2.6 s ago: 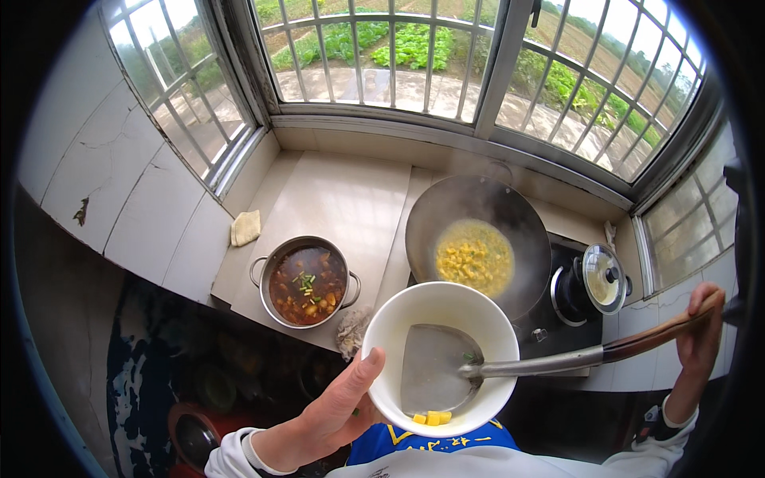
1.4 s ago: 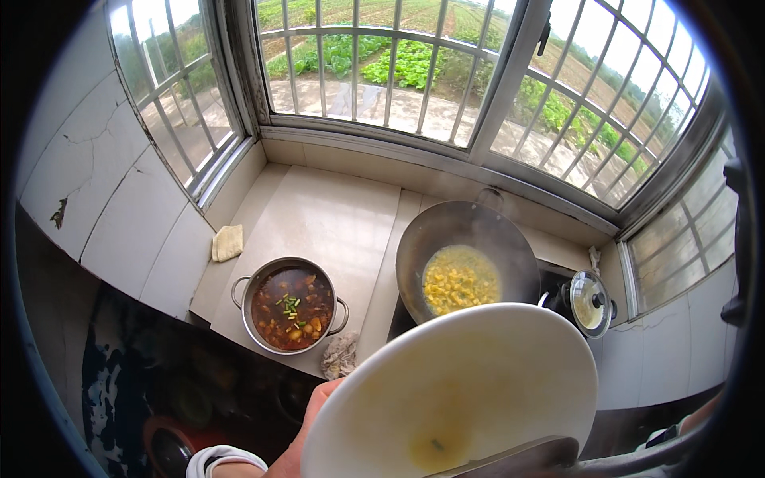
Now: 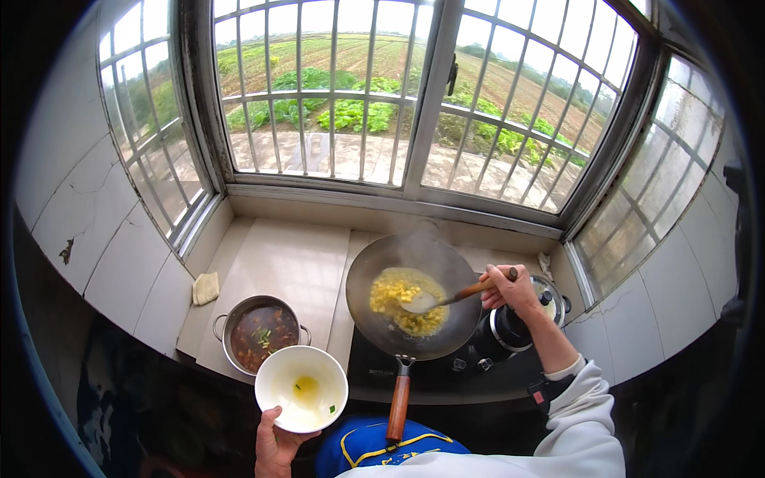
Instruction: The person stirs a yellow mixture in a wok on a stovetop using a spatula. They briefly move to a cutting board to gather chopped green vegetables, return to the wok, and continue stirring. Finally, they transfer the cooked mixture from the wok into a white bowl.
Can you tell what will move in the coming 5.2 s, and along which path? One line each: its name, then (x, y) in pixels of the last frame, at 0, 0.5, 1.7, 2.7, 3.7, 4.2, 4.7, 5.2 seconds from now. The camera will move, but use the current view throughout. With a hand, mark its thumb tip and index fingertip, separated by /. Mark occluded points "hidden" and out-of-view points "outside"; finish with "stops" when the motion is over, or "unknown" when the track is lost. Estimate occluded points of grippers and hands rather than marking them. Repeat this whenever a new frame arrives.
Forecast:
white bowl: (301, 388) (323, 395) (328, 389) (324, 395) (330, 389) (328, 391) (339, 387) (344, 392)
metal spatula with wooden handle: (457, 295) (456, 290) (436, 317) (450, 284) (482, 298) (431, 296) (423, 333) (423, 333)
left hand: (275, 409)/(288, 389) (300, 415)/(307, 395) (305, 407)/(312, 388) (303, 414)/(310, 395) (307, 405)/(315, 386) (306, 408)/(313, 389) (315, 403)/(324, 386) (321, 410)/(327, 391)
right hand: (487, 266)/(482, 282) (482, 286)/(475, 289) (461, 330)/(453, 323) (473, 272)/(468, 274) (490, 274)/(493, 283) (440, 316)/(436, 308) (466, 368)/(468, 364) (449, 363)/(460, 358)

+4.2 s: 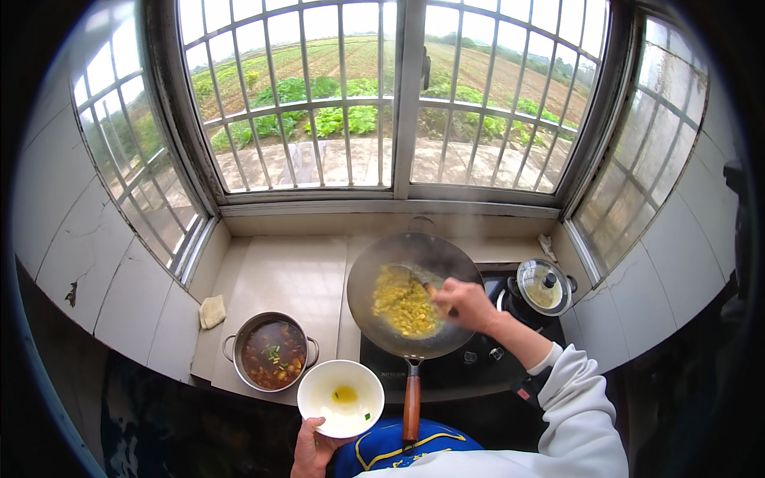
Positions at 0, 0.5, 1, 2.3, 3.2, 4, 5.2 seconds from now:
white bowl: (341, 399) (350, 394) (356, 399) (358, 385) (385, 369) (374, 381) (366, 392)
metal spatula with wooden handle: (433, 293) (431, 330) (431, 330) (476, 296) (436, 307) (423, 287) (437, 285)
left hand: (320, 418)/(326, 399) (328, 413)/(336, 395) (335, 418)/(339, 399) (337, 403)/(342, 383) (364, 385)/(371, 370) (355, 400)/(358, 380) (346, 412)/(352, 392)
right hand: (443, 312)/(438, 305) (478, 360)/(479, 356) (461, 356)/(471, 350) (473, 261)/(480, 283) (453, 309)/(450, 306) (447, 299)/(437, 294) (452, 289)/(447, 284)

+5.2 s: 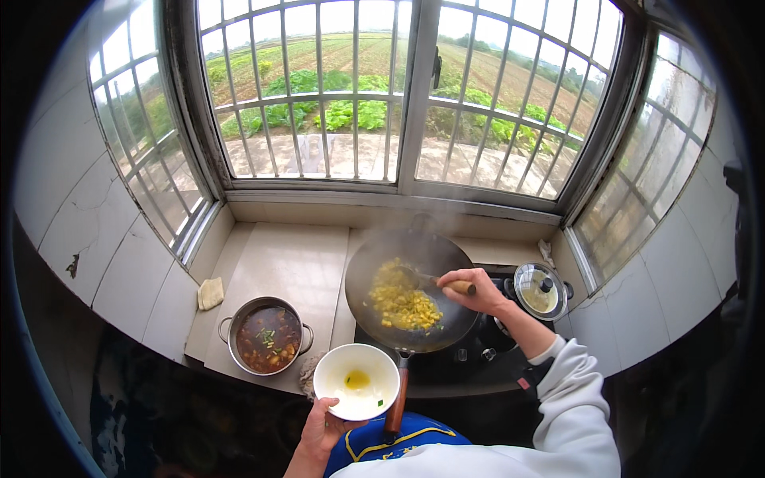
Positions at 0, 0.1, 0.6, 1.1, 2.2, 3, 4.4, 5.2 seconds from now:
white bowl: (356, 381) (356, 380) (358, 376) (372, 364) (359, 373) (357, 372) (359, 372) (396, 348)
metal spatula with wooden handle: (434, 281) (438, 281) (417, 288) (457, 275) (450, 305) (431, 307) (417, 295) (436, 314)
left hand: (335, 399)/(343, 380) (335, 398)/(343, 380) (335, 393)/(346, 376) (348, 379)/(356, 362) (336, 388)/(346, 373) (335, 387)/(344, 374) (337, 388)/(346, 373) (373, 352)/(382, 348)
right hand: (448, 285)/(444, 280) (456, 285)/(452, 282) (444, 257)/(440, 275) (463, 269)/(466, 271) (465, 330)/(463, 322) (453, 333)/(449, 323) (435, 310)/(430, 303) (466, 315)/(457, 315)

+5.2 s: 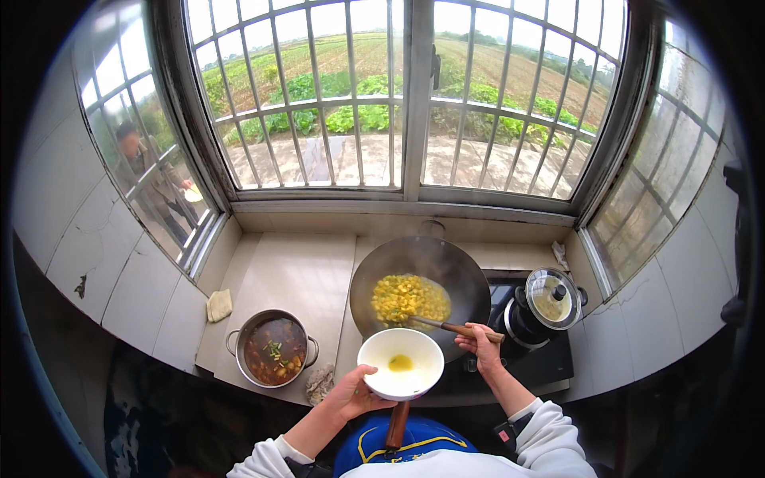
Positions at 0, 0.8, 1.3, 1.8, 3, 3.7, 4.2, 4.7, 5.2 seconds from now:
white bowl: (400, 363) (394, 298) (364, 302) (392, 336) (372, 319) (407, 310) (391, 299) (360, 325) (381, 339)
metal spatula with wooden handle: (445, 325) (462, 326) (493, 296) (438, 302) (453, 317) (469, 314) (492, 299) (435, 309) (455, 317)
diced yellow vegetables: (406, 299) (406, 312) (395, 308) (396, 322) (375, 324) (406, 301) (392, 303) (360, 330) (381, 346)
left hand: (376, 369)/(386, 363) (374, 299)/(387, 301) (343, 311)/(351, 315) (369, 335)/(374, 337) (346, 326)/(360, 326) (387, 307)/(402, 307) (367, 304)/(381, 302) (330, 335)/(346, 331) (352, 348)/(364, 343)
right hand: (474, 326)/(466, 325) (489, 366)/(485, 355) (502, 285)/(500, 291) (469, 307)/(463, 304) (480, 308)/(474, 309) (504, 337)/(496, 328) (544, 309)/(527, 308) (451, 284)/(445, 299) (476, 312)/(471, 317)

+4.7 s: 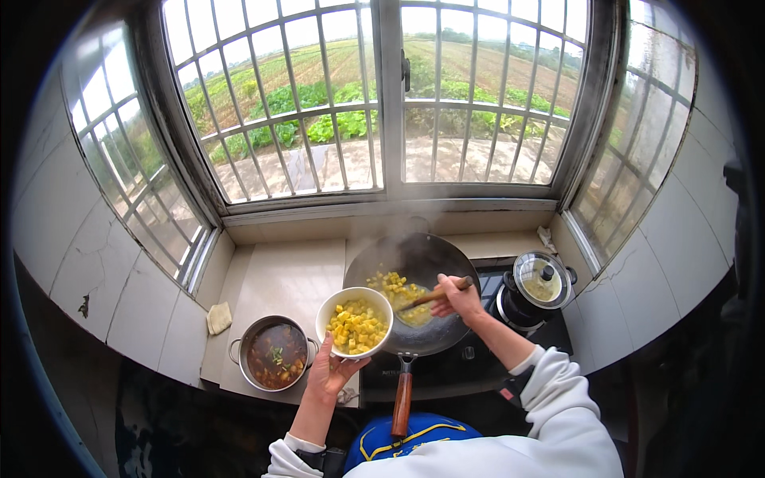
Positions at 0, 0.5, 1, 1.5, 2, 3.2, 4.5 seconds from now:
white bowl: (355, 321) (377, 333) (401, 328) (399, 301) (386, 306) (364, 358) (409, 298)
metal spatula with wooden handle: (426, 299) (447, 305) (432, 290) (459, 317) (476, 279) (431, 294) (463, 272)
diced yellow vegetables: (356, 326) (378, 339) (401, 331) (399, 303) (386, 309) (364, 361) (407, 297)
left hand: (327, 333)/(343, 328) (349, 343)/(361, 339) (374, 332)/(386, 335) (374, 304)/(390, 304) (361, 314)/(375, 314) (341, 372)/(348, 362) (388, 302)/(402, 300)
right hand: (438, 273)/(434, 289) (466, 298)/(461, 304) (459, 297)/(452, 294) (496, 361)/(490, 349) (520, 283)/(509, 282) (450, 302)/(446, 300) (515, 271)/(501, 269)

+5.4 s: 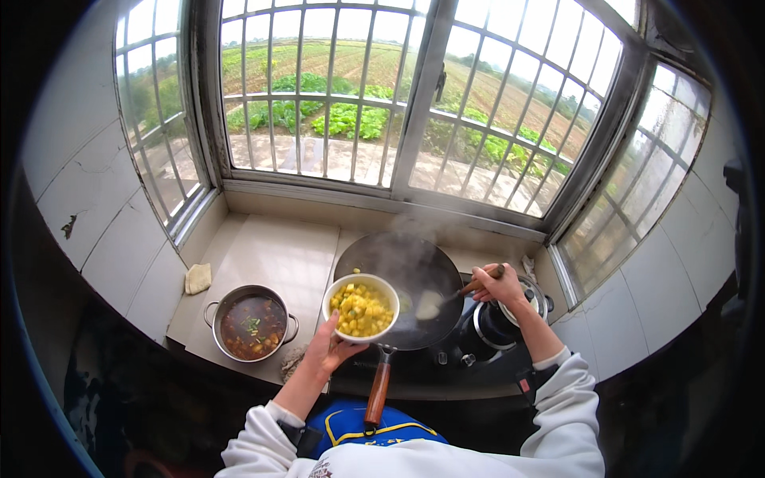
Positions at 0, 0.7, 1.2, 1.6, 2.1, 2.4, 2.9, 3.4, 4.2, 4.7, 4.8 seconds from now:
white bowl: (361, 307) (343, 359) (352, 352) (358, 341) (378, 294) (376, 292) (358, 290) (326, 324) (350, 302) (321, 293) (301, 295)
metal spatula with wooden handle: (460, 292) (419, 278) (462, 282) (414, 301) (442, 254) (456, 288) (461, 280) (419, 275) (411, 255) (390, 304) (372, 309)
diced yellow vegetables: (361, 310) (343, 363) (353, 355) (356, 343) (377, 296) (376, 294) (358, 294) (326, 327) (350, 304) (320, 295) (302, 297)
left hand: (335, 312)/(346, 311) (316, 372)/(323, 359) (325, 359)/(333, 349) (330, 345)/(339, 340) (355, 294)/(367, 297) (351, 291)/(365, 295) (334, 297)/(343, 296) (299, 334)/(310, 326) (325, 308)/(336, 309) (292, 297)/(304, 300) (274, 298)/(287, 300)
right hand: (475, 269)/(474, 280) (446, 302)/(437, 297) (477, 251)/(478, 260) (450, 298)/(442, 299) (495, 251)/(480, 254) (502, 320)/(495, 312) (508, 278)/(493, 283) (437, 261)/(435, 271) (449, 275)/(440, 268) (450, 360)/(444, 350) (434, 360)/(426, 350)

